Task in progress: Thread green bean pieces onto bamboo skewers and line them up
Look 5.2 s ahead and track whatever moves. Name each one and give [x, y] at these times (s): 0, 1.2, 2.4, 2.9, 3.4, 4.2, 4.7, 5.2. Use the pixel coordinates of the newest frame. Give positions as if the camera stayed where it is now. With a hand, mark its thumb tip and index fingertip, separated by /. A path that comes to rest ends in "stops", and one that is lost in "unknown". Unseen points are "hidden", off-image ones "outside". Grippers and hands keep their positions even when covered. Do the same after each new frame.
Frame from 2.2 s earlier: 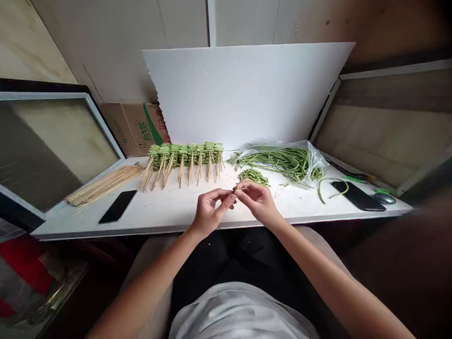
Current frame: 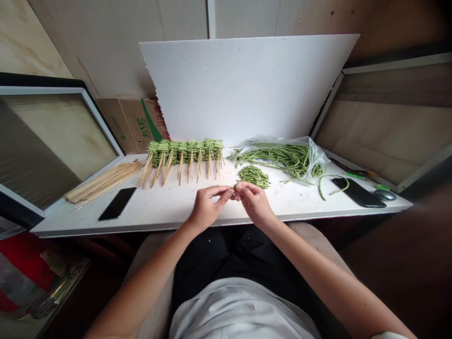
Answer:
green bean piece: [234, 188] hidden [220, 188] [224, 190] [237, 182] stops
left hand: [235, 191]/[239, 194] [227, 188]/[226, 190] [221, 183]/[221, 186] [214, 183]/[214, 184] [90, 197]/[90, 194] [93, 199]/[95, 201] [95, 198]/[94, 200] unknown
right hand: [236, 186]/[236, 191] [257, 168]/[257, 169] [221, 187]/[222, 189] [224, 192]/[228, 194] [237, 180]/[239, 180] [235, 184]/[238, 185] stops

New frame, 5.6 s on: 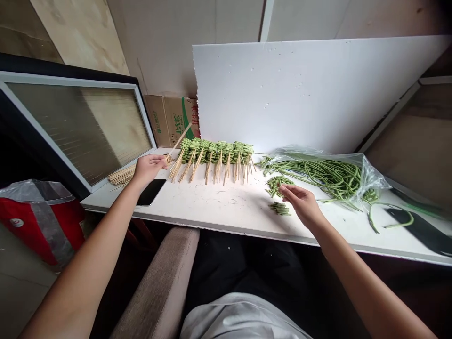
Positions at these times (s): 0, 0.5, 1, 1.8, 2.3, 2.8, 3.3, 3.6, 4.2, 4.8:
bamboo skewer: [177, 142] [300, 178] [276, 199] [265, 190] stops
green bean piece: [280, 186] [310, 176] [283, 188] [328, 171] [329, 173] [327, 174] [329, 175] [329, 176] stops
left hand: [166, 162]/[166, 162] [272, 198]/[266, 195] [274, 211]/[268, 216] [250, 196]/[251, 198] [251, 196]/[252, 198] [251, 197]/[251, 199] [248, 196]/[251, 197] [248, 196]/[252, 198] [239, 192]/[247, 199] [244, 194]/[249, 200]
right hand: [281, 188]/[278, 187] [312, 178]/[302, 176] [287, 192]/[278, 189] [333, 173]/[321, 170] [334, 173]/[321, 172] [330, 175]/[321, 173] [330, 178]/[325, 176] [329, 178]/[322, 178] [329, 181]/[325, 183] [327, 183]/[325, 182]

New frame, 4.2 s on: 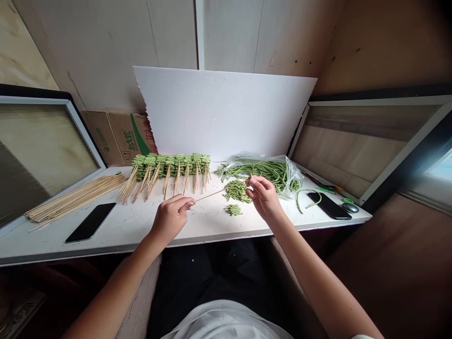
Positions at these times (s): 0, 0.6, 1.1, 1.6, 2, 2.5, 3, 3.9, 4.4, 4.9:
green bean piece: [250, 177] [248, 178] [248, 177] [245, 180] [249, 176] [240, 181] [247, 178] [229, 191] [232, 189] [227, 192]
left hand: [186, 202]/[195, 206] [193, 202]/[198, 207] [189, 202]/[197, 204] [185, 207]/[197, 209] [196, 203]/[199, 201] [184, 209]/[196, 208] [199, 205]/[200, 204] [189, 212]/[199, 215] [194, 208]/[200, 211] [204, 209]/[205, 209]
right hand: [249, 180]/[250, 182] [247, 182]/[249, 181] [248, 178]/[249, 180] [245, 185]/[247, 186] [248, 176]/[249, 177] [240, 184]/[242, 189] [246, 178]/[247, 180] [230, 191]/[232, 193] [231, 190]/[234, 193] [227, 192]/[229, 194]

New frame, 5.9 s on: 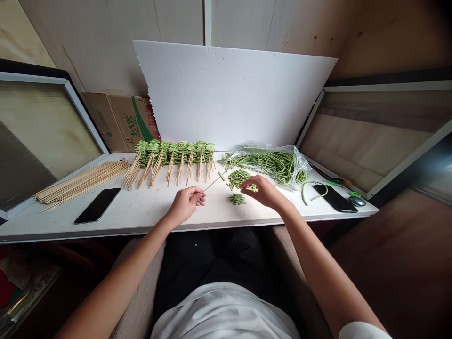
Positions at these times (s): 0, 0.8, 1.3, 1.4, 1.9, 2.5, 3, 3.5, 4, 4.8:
green bean piece: hidden [247, 177] [253, 169] [252, 168] [252, 168] [251, 167] [251, 167] [249, 168] [247, 172] [243, 172]
left hand: [204, 193]/[204, 197] [201, 191]/[205, 194] [200, 191]/[205, 192] [199, 191]/[204, 192] [197, 192]/[204, 192] [196, 190]/[203, 191] [192, 192]/[203, 191] [189, 196]/[202, 191] [189, 199]/[202, 197] [189, 201]/[201, 201]
right hand: [237, 191]/[238, 189] [244, 181]/[245, 180] [256, 168]/[251, 171] [256, 168]/[250, 172] [253, 170]/[250, 172] [253, 169]/[250, 171] [252, 170]/[251, 171] [250, 171]/[250, 171] [248, 173]/[248, 173] [244, 174]/[243, 176]

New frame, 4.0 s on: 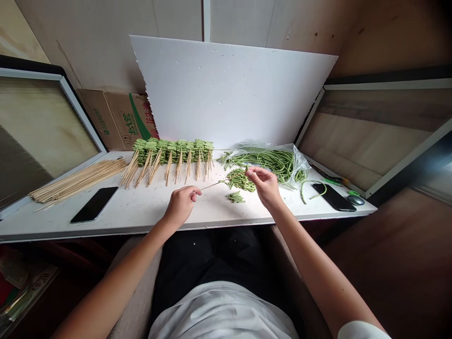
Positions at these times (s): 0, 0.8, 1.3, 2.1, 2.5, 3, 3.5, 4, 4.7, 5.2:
green bean piece: [246, 170] [241, 171] [237, 177] [223, 174] [224, 177] [224, 176] [227, 176] stops
green bean piece: hidden hidden hidden hidden hidden [242, 176] [251, 167] stops
left hand: [187, 198]/[200, 196] [188, 200]/[200, 200] [190, 197]/[201, 198] [192, 189]/[199, 192] [197, 190]/[201, 193] [198, 190]/[202, 191] stops
right hand: [247, 172]/[247, 171] [243, 173]/[242, 174] [235, 178]/[236, 181] [234, 186]/[232, 182] [238, 192]/[234, 194] [241, 178]/[240, 176] [253, 167]/[250, 167] stops

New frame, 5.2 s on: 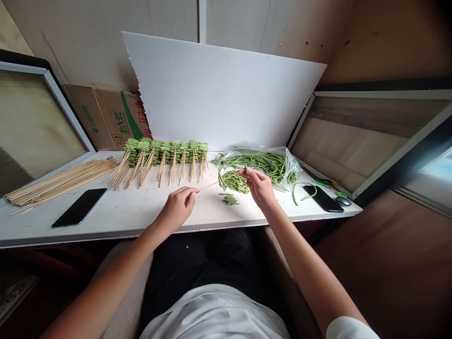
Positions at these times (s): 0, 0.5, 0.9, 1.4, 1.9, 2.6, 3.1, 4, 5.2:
green bean piece: [246, 169] [244, 169] [240, 169] [233, 172] [230, 174] [220, 184] [219, 182] stops
left hand: [194, 194]/[200, 193] [193, 194]/[200, 193] [193, 194]/[194, 194] [183, 196]/[192, 197] [189, 195]/[195, 200] [194, 196]/[198, 202] [193, 195]/[197, 200] [191, 192]/[196, 198] [191, 190]/[194, 196]
right hand: [247, 169]/[243, 170] [245, 170]/[241, 171] [242, 170]/[239, 171] [238, 173]/[235, 173] [234, 175]/[231, 177] [221, 185]/[221, 188] [221, 186]/[219, 186] [226, 189]/[225, 193] [227, 190]/[222, 184]

